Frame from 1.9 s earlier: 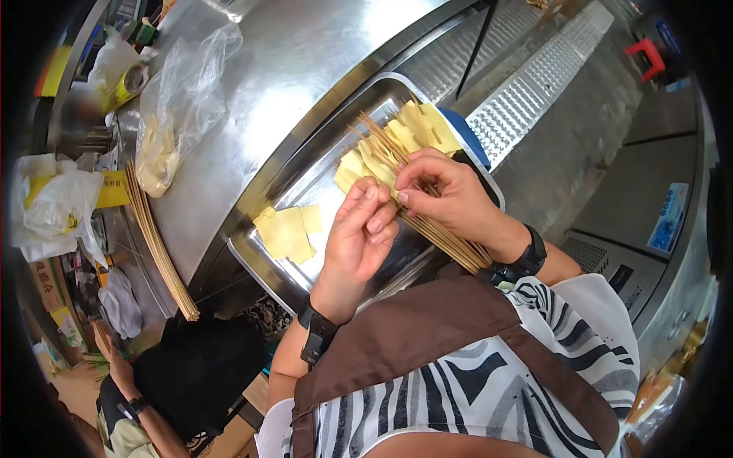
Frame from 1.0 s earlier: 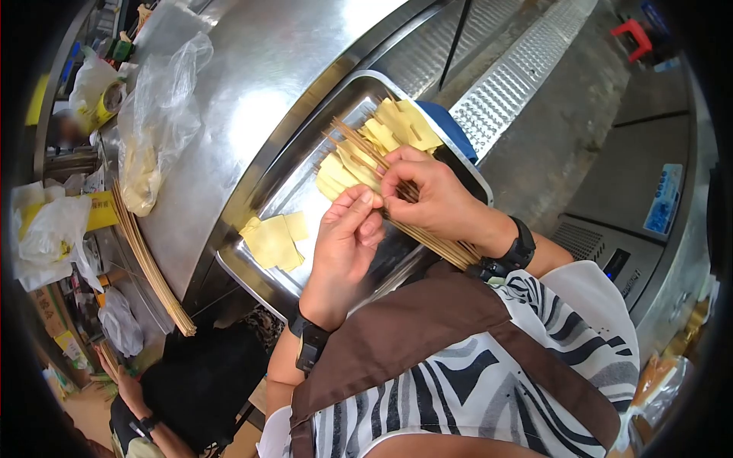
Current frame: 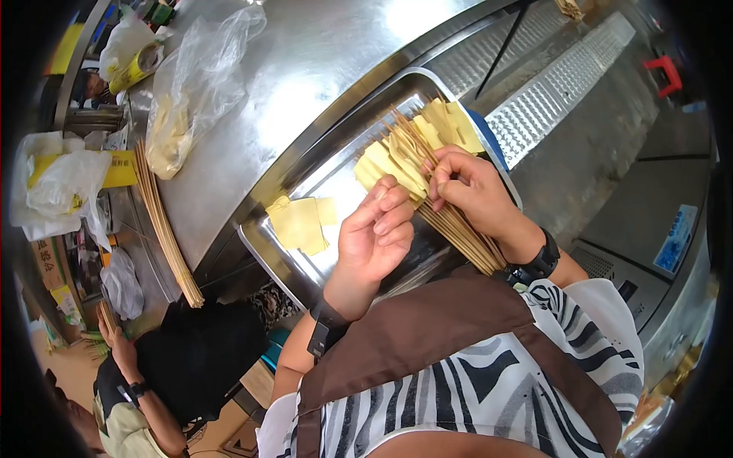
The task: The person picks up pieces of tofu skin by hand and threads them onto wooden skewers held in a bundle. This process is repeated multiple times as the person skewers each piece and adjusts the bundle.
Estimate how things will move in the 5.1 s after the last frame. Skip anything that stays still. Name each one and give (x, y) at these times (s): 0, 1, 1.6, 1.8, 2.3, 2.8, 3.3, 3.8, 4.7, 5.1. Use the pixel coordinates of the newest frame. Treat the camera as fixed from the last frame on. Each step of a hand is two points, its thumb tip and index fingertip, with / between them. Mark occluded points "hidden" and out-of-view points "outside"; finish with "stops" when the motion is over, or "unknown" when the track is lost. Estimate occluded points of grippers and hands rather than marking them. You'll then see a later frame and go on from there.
bundle of bare wooden skewers: (429, 155) (432, 173) (426, 175) (426, 171) (423, 174) (426, 170) (424, 168) (427, 173) (430, 168) (433, 172)
yellow tofu skin piece: (300, 223) (299, 217) (305, 209) (330, 163) (327, 150) (349, 166) (361, 162) (366, 171) (367, 167) (376, 172)
single wooden skewer: hidden hidden hidden hidden (396, 191) (402, 190) (399, 191) (406, 195) (408, 193) (414, 199)
left hand: (376, 196)/(378, 190) (316, 229)/(298, 229) (299, 214)/(300, 212) (320, 173)/(322, 172) (316, 157)/(322, 148) (351, 179)/(346, 158) (352, 164)/(346, 144) (358, 171)/(351, 149) (353, 166)/(348, 154) (386, 186)/(372, 160)
right hand: (439, 185)/(441, 190) (429, 182)/(429, 184) (426, 205)/(430, 191) (427, 204)/(434, 191) (422, 209)/(430, 195) (425, 205)/(431, 191) stops

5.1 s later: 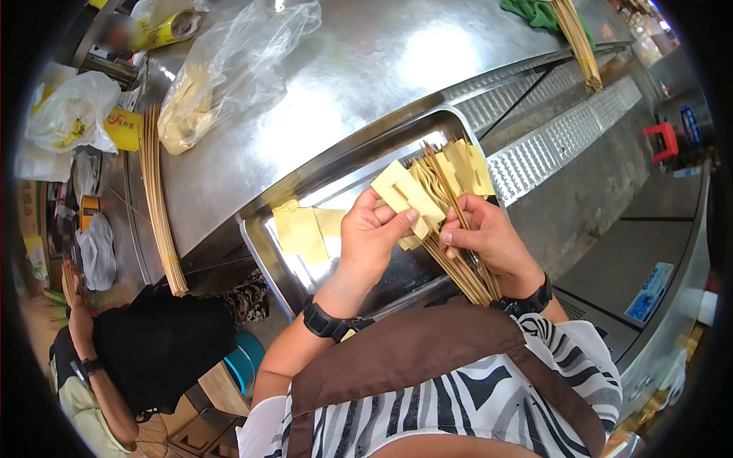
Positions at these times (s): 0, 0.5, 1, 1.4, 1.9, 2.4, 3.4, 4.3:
yellow tofu skin piece: (408, 197) (414, 205) (419, 200) (434, 204) (417, 202) stops
yellow tofu skin piece: (300, 232) (300, 232) (300, 232) (300, 232) (300, 232) (300, 232) (302, 219) (359, 164)
left hand: (411, 211)/(400, 184) (414, 204)/(416, 192) (417, 196)/(396, 186) (431, 206)/(431, 187) (410, 182)/(406, 163) (394, 188)/(389, 188) (319, 225)/(304, 232) (339, 163)/(347, 154)
right hand: (444, 233)/(450, 220) (442, 236)/(447, 226) (454, 215)/(447, 221) (461, 215)/(454, 215) (452, 220)/(442, 228) (447, 228)/(445, 226) (448, 218)/(447, 225) (446, 237)/(454, 232)

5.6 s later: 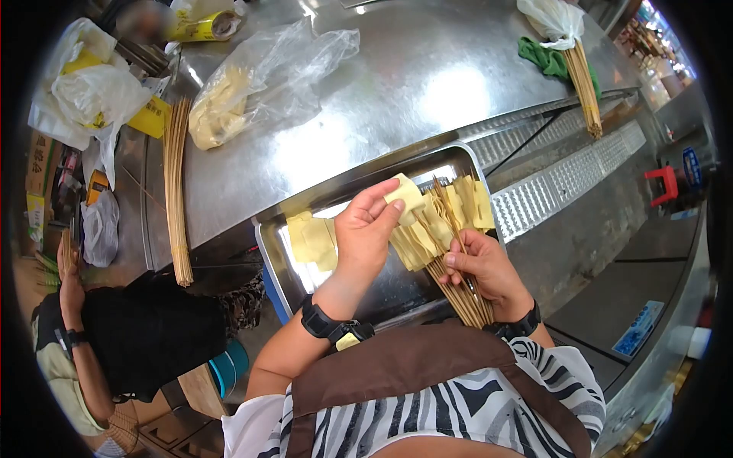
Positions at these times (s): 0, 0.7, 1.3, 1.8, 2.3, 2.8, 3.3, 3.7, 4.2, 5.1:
yellow tofu skin piece: (405, 197) (414, 211) (418, 209) (425, 217) (429, 224) (426, 225) (433, 218) stops
single wooden skewer: (433, 238) (439, 245) (439, 244) (444, 248) (447, 254) (446, 259) hidden hidden hidden hidden
left hand: (399, 202)/(395, 180) (403, 211)/(396, 191) (403, 203)/(402, 193) (426, 237)/(411, 204) (437, 241)/(434, 220) (431, 226)/(429, 224) (429, 215)/(421, 212) (390, 234)/(380, 235) (330, 247)/(316, 248) (313, 247)/(311, 252)
right hand: (447, 255)/(456, 254) (448, 255)/(456, 253) (449, 254)/(457, 252) (449, 252)/(458, 251) (448, 254)/(456, 251) (458, 248)/(458, 245) (448, 252)/(438, 257) (449, 253)/(445, 253) stops

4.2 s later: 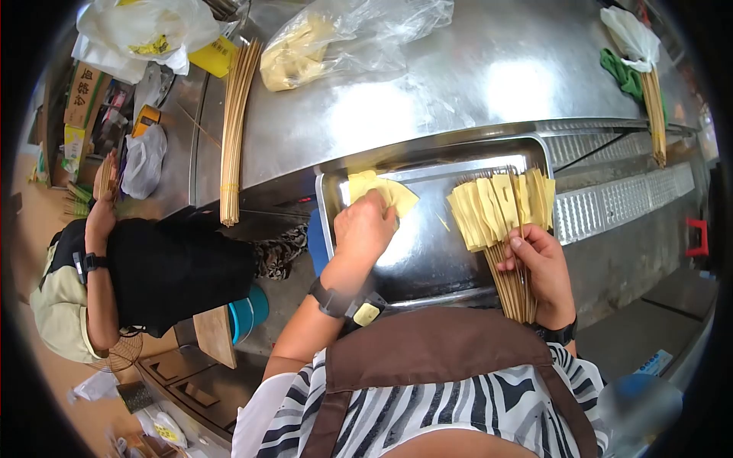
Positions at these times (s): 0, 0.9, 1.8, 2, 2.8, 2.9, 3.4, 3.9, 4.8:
bundle of bare wooden skewers: (519, 223) (519, 226) (523, 221) (521, 224) (509, 250) (506, 252) (510, 250) (520, 221) (521, 218)
yellow tofu skin piece: (379, 195) (378, 208) (461, 165) (470, 186) (484, 187) (473, 190) (477, 197) (479, 186) (474, 177)
left hand: (392, 211)/(377, 209) (375, 207)/(372, 212) (456, 177)/(451, 168) (462, 204)/(460, 188) (473, 179)/(475, 166) (467, 181)/(471, 170) (471, 181)/(475, 169) (461, 177)/(465, 170) (465, 178)/(462, 155)
right hand: (515, 238)/(510, 240) (513, 241)/(509, 241) (506, 249)/(520, 247) stops

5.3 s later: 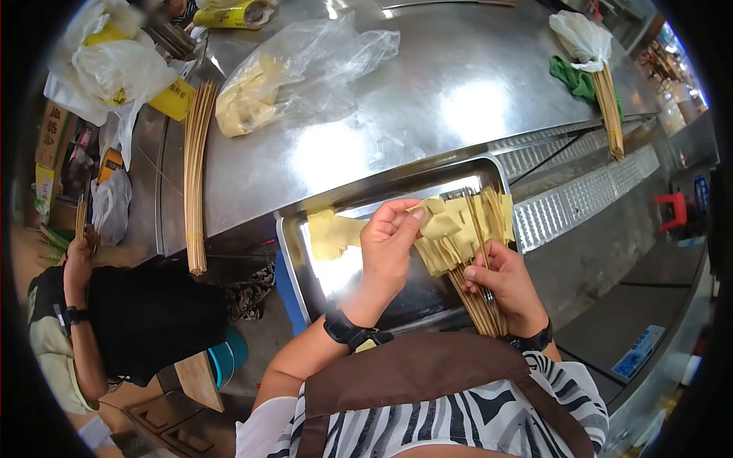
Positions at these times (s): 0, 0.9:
yellow tofu skin piece: (436, 219) (449, 236)
single wooden skewer: (452, 250) (465, 267)
left hand: (417, 212)/(419, 203) (451, 246)/(446, 218)

